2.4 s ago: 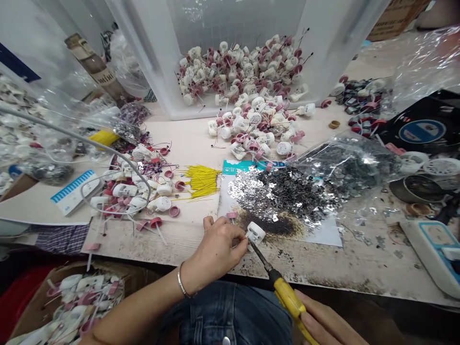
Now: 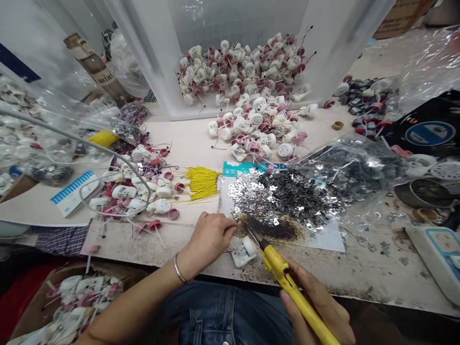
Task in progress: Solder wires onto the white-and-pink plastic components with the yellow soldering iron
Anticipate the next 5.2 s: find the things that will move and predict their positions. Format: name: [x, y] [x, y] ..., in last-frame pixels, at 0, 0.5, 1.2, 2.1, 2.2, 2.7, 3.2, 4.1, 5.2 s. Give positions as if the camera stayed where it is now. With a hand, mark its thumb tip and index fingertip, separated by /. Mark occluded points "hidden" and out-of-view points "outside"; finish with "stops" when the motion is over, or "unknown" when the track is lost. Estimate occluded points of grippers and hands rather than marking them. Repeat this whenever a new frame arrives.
yellow soldering iron: [286, 281] [276, 279] [280, 266] [289, 225] [286, 233] [284, 246] [272, 237] [288, 286] [280, 263]
left hand: [233, 226]/[235, 229] [228, 220]/[229, 225] [230, 220]/[230, 225] [222, 217]/[222, 218] [209, 205]/[210, 205] [207, 202]/[208, 204] [222, 209]/[225, 213] [246, 221]/[245, 228] [247, 232]/[252, 232]
right hand: [288, 291]/[294, 272] [274, 280]/[269, 258] [272, 268]/[272, 256] [288, 229]/[276, 220] [282, 236]/[270, 229] [276, 244]/[271, 244] [266, 234]/[260, 235] [292, 296]/[288, 276] [259, 260]/[265, 271]

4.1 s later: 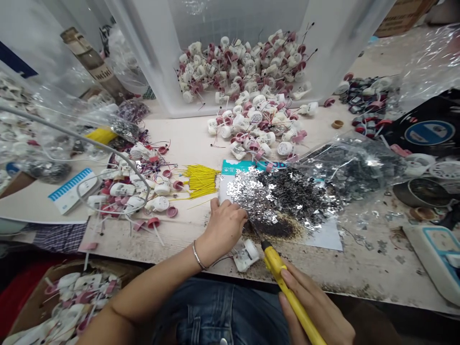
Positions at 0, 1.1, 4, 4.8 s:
yellow soldering iron: [285, 283] [277, 260] [287, 275] [263, 257]
white-and-pink plastic component: [246, 255] [246, 255] [245, 246] hidden
left hand: [244, 219]/[243, 225] [245, 230]/[250, 229] [239, 253]/[239, 264] outside/[88, 325]
right hand: [288, 293]/[285, 273] [256, 257]/[263, 268] [272, 277]/[270, 282] [250, 256]/[255, 265]

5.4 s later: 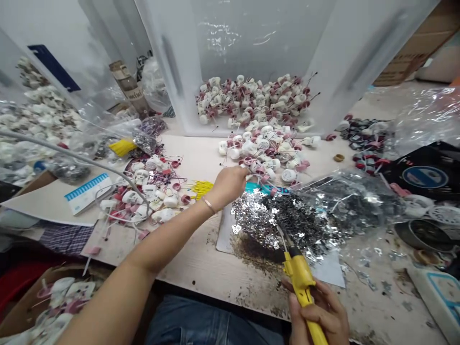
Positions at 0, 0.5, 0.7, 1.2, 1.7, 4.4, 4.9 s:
yellow soldering iron: [303, 287] [303, 285] [302, 286] [265, 285] [274, 292] [311, 334] [271, 290]
white-and-pink plastic component: [244, 167] [239, 175] [247, 197] [245, 269] [248, 270] [252, 267] [247, 272]
left hand: [244, 182]/[248, 183] [243, 180]/[243, 174] [246, 201]/[246, 197] [220, 289]/[223, 279] [219, 252]/[211, 269] [249, 286]/[246, 266] [240, 258]/[240, 262]
right hand: [287, 294]/[294, 318] [291, 289]/[299, 310] [284, 283]/[293, 303] [255, 276]/[257, 285] [261, 284]/[264, 297] outside/[320, 332] [256, 278]/[255, 284]

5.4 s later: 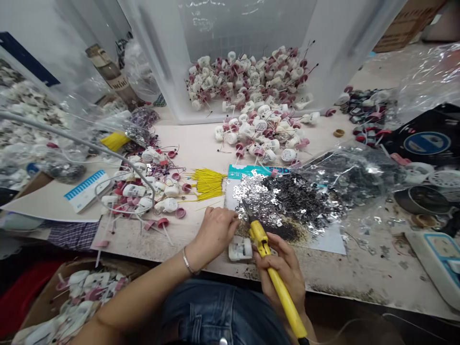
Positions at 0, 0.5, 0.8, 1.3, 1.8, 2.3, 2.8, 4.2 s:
yellow soldering iron: [270, 265] [288, 281] [283, 276] [282, 277] [290, 261] [287, 270] [285, 281] [286, 218]
white-and-pink plastic component: [240, 249] [241, 250] [241, 244] [241, 244] [241, 244] [241, 244] [242, 244] [250, 261]
left hand: [237, 222]/[237, 222] [237, 229]/[238, 233] [236, 220]/[236, 226] [235, 222]/[234, 229] [235, 221]/[235, 229] [239, 219]/[239, 226] [238, 220]/[237, 229] [239, 221]/[238, 224]
right hand: [260, 258]/[261, 268] [288, 287]/[290, 269] [285, 281]/[279, 263] [285, 281]/[274, 262] [282, 265]/[280, 256] [285, 277]/[287, 261] [288, 283]/[279, 264] [283, 219]/[276, 214]

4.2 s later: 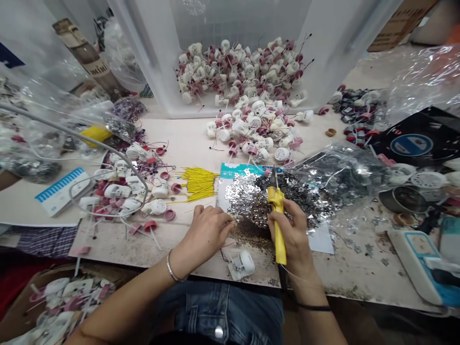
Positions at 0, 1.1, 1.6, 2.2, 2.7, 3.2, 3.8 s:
yellow soldering iron: [278, 220] [286, 291] [284, 296] [289, 277] [260, 274] [280, 259] [262, 260]
white-and-pink plastic component: [241, 265] [241, 265] [241, 265] [241, 265] [239, 264] [250, 254] [242, 241]
short yellow wire: hidden hidden hidden [242, 231] [223, 206] [222, 261] hidden
left hand: [231, 224]/[230, 226] [241, 229]/[239, 237] [241, 228]/[238, 238] [235, 235]/[237, 241] [218, 215]/[225, 205] [233, 244]/[230, 255] [239, 252]/[239, 254]
right hand: [275, 220]/[269, 216] [293, 306]/[291, 292] [289, 307]/[283, 291] [277, 272]/[276, 278] [252, 266]/[253, 276] [260, 250]/[272, 264] [244, 255]/[253, 262]

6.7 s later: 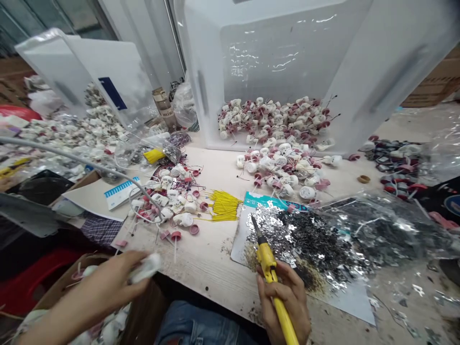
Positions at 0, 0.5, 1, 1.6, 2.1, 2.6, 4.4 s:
yellow soldering iron: [272, 281] [280, 280] [296, 282] [279, 290] [272, 294] [286, 311] hidden
white-and-pink plastic component: [241, 161] [241, 161] [233, 158] [258, 275] [250, 274] [262, 275] [269, 273]
left hand: [144, 278]/[149, 266] [247, 196]/[242, 198] [243, 162]/[238, 155] [232, 257]/[247, 292] [220, 300]/[223, 305] [260, 280]/[264, 288] [259, 280]/[257, 280]
right hand: [261, 280]/[264, 295] [270, 283]/[272, 301] [287, 288]/[290, 311] [268, 278]/[270, 286] [266, 285]/[263, 288] [264, 297]/[273, 312] unknown

